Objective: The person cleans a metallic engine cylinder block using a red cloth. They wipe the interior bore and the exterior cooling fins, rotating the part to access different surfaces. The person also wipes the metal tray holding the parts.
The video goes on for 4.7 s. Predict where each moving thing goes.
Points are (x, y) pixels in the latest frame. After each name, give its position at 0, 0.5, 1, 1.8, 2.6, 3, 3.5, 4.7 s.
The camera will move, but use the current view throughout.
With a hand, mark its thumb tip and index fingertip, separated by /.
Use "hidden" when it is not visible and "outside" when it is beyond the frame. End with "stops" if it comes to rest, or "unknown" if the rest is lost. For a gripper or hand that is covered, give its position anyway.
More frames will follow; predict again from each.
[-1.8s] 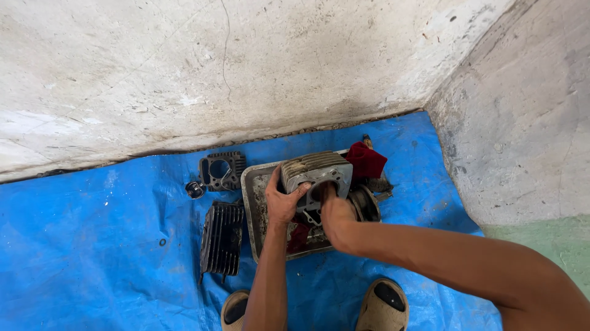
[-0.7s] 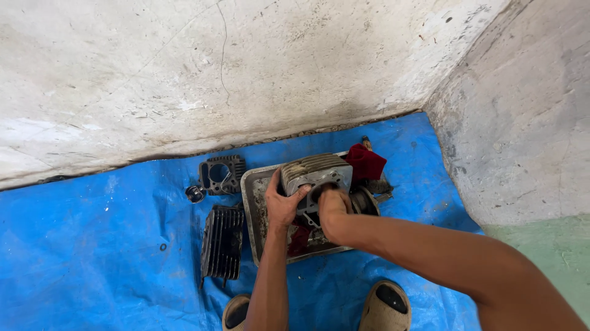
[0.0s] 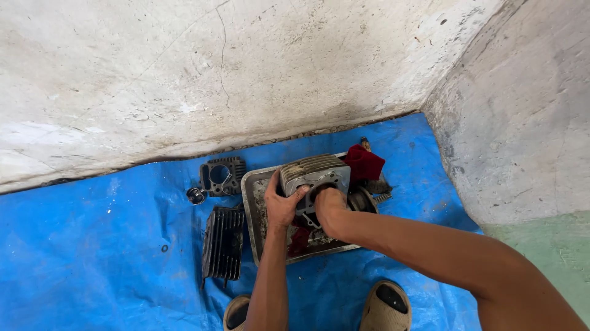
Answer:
left hand: (309, 186)/(286, 167) (308, 186)/(286, 166) (307, 186)/(285, 166) (310, 186)/(285, 166) (308, 187)/(284, 167) (302, 187)/(281, 166) (295, 188)/(275, 167) (300, 173)/(276, 150)
right hand: (337, 220)/(334, 213) (333, 213)/(328, 202) (339, 222)/(335, 212) (340, 222)/(333, 201) (332, 224)/(326, 206) (324, 225)/(317, 195) (313, 231)/(313, 205) (313, 227)/(314, 196)

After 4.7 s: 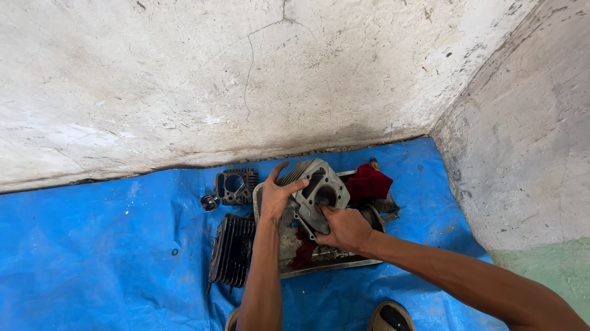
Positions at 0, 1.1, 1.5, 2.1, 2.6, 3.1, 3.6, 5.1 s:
left hand: (307, 184)/(287, 162) (318, 195)/(298, 162) (320, 197)/(299, 164) (321, 198)/(299, 162) (318, 197)/(298, 162) (320, 197)/(299, 161) (319, 196)/(299, 160) (321, 198)/(305, 160)
right hand: (317, 237)/(319, 208) (340, 238)/(333, 220) (321, 232)/(333, 221) (336, 238)/(329, 223) (338, 232)/(330, 219) (346, 232)/(340, 221) (348, 227)/(341, 215) (342, 237)/(337, 231)

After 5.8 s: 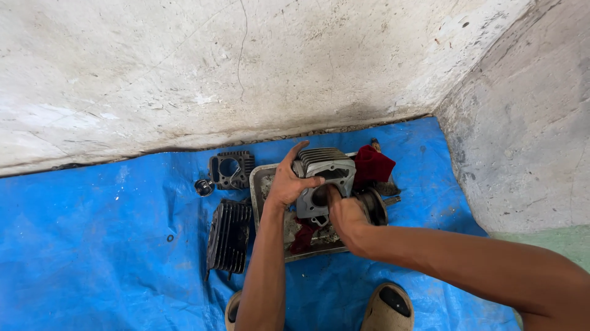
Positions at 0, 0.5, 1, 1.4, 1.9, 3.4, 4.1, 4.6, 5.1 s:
left hand: (324, 182)/(308, 142) (324, 181)/(307, 141) (325, 182)/(308, 141) (325, 183)/(308, 141) (325, 185)/(308, 142) (326, 193)/(299, 157) (334, 183)/(310, 159) stops
right hand: (354, 217)/(335, 197) (360, 219)/(337, 195) (358, 216)/(345, 195) (348, 220)/(339, 201) (343, 225)/(336, 210) (323, 217)/(328, 207) (352, 214)/(337, 194) (359, 197)/(345, 178) (358, 205)/(345, 184)

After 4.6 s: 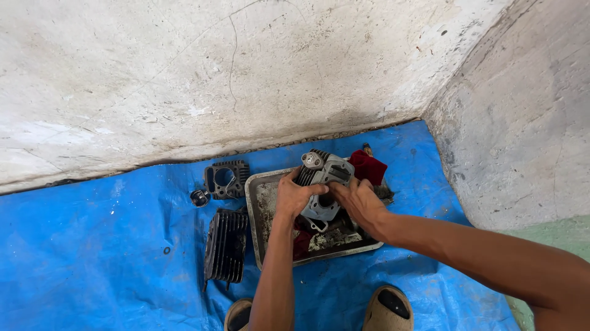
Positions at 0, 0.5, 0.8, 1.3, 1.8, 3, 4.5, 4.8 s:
right hand: (353, 204)/(338, 186) (352, 211)/(338, 192) (344, 217)/(329, 198) (335, 215)/(333, 210) (335, 212)/(334, 209) (334, 227)/(320, 202) (363, 208)/(343, 199) (348, 214)/(330, 196)

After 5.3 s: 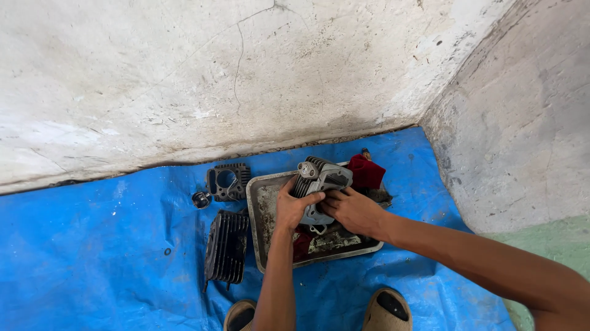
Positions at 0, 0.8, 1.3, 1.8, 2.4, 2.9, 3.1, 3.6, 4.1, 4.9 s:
silver finned engine cylinder block: (322, 190) (293, 185) (302, 186) (302, 185) (308, 184) (313, 186) (313, 183) (319, 185) (314, 181) (314, 185)
red cloth: (366, 172) (366, 172) (356, 170) (375, 143) (335, 172) (327, 184) (327, 210) (328, 214) (333, 188) (323, 200)
brown sandpaper piece: hidden (363, 182) (366, 190) (374, 189) stops
left hand: (322, 196)/(300, 177) (278, 188)/(278, 178) (287, 188)/(283, 176) (287, 189)/(280, 176) (303, 184)/(285, 175) (305, 187)/(289, 176) (307, 184)/(288, 174) (317, 189)/(295, 175) (306, 183)/(286, 177) (306, 185)/(287, 177)
right hand: (339, 214)/(326, 204) (373, 189)/(367, 180) (362, 179)/(368, 155) (386, 134)/(387, 130) (337, 212)/(317, 195) (337, 208)/(323, 202) (326, 204)/(311, 190) (347, 223)/(342, 212) (338, 189)/(326, 178) (335, 208)/(322, 196)

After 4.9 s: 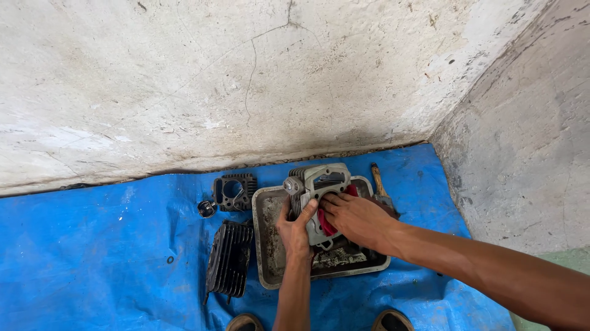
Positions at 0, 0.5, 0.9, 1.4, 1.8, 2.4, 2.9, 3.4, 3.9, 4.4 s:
red cloth: (330, 217) (330, 207) (340, 185) (330, 226) (326, 205) (333, 224) (333, 210) (333, 220) stops
left hand: (314, 201)/(295, 192) (308, 202)/(295, 191) (290, 199)/(298, 187) (309, 203)/(294, 192) (308, 203)/(294, 189) (310, 200)/(294, 189) (312, 202)/(295, 190) (319, 205)/(298, 189) (315, 204)/(299, 190) (314, 201)/(294, 186)
right hand: (342, 225)/(330, 212) (327, 224)/(326, 217) (350, 193)/(354, 171) (344, 227)/(328, 210) (320, 222)/(318, 213) (344, 223)/(328, 205) (339, 220)/(338, 189) (348, 236)/(335, 219) (326, 226)/(331, 214) (352, 228)/(327, 217)

